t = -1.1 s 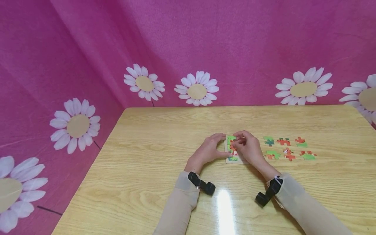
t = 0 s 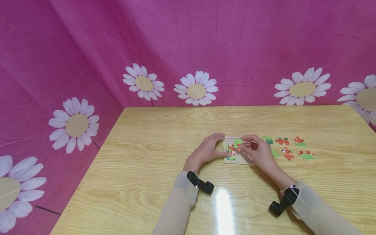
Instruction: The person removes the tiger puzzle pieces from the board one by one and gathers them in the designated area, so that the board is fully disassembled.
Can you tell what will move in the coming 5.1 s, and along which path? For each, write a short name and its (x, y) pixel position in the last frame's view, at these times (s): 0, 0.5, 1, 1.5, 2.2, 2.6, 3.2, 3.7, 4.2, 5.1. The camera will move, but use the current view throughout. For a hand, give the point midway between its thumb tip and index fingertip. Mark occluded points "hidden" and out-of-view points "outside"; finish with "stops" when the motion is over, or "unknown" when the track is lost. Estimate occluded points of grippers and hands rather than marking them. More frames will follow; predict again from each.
green and orange corner puzzle piece: (238, 144) (244, 149) (252, 155) (258, 159) (271, 167) (275, 170) (275, 169) (274, 169) (274, 169) hidden
right hand: (241, 142) (247, 147) (254, 153) (259, 156) (272, 164) (276, 166) (276, 166) (275, 167) (276, 161) (246, 148)

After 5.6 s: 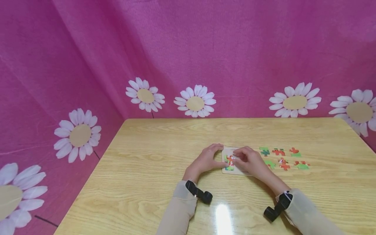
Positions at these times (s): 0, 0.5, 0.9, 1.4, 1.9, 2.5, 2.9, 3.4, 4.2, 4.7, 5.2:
orange, white and green edge puzzle piece: (230, 159) (230, 159) (230, 158) (230, 158) (230, 158) (229, 159) (229, 158) (230, 158) (240, 161) (248, 163) (256, 165)
right hand: (234, 155) (232, 156) (232, 156) (232, 156) (232, 156) (231, 154) (231, 154) (233, 154) (243, 157) (250, 159) (258, 162)

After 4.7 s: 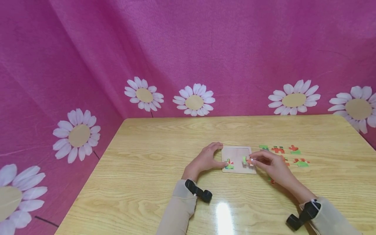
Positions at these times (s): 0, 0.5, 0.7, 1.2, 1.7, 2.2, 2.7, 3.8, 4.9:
orange, white and green edge puzzle piece: (247, 161) (256, 163) (259, 165) (269, 169) (279, 173) (287, 175) (289, 175) (289, 176) hidden
right hand: (249, 158) (257, 160) (261, 161) (271, 165) (280, 169) (288, 170) (289, 170) (289, 171) (258, 161)

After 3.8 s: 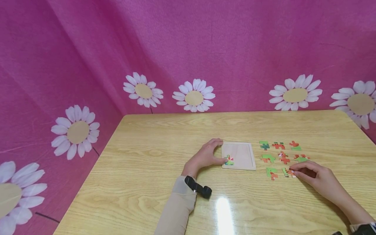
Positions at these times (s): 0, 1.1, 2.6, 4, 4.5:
right hand: (289, 167) (258, 158) (230, 156) (233, 154) (234, 154)

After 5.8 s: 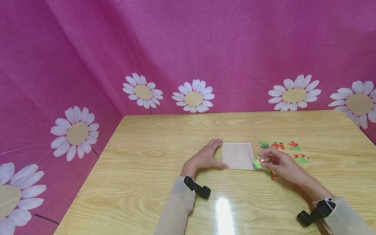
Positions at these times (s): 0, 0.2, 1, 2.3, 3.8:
green and blue corner puzzle piece: (258, 163) (262, 164) (275, 166) (304, 170) (307, 171)
right hand: (259, 158) (263, 158) (275, 160) (302, 163) (306, 164)

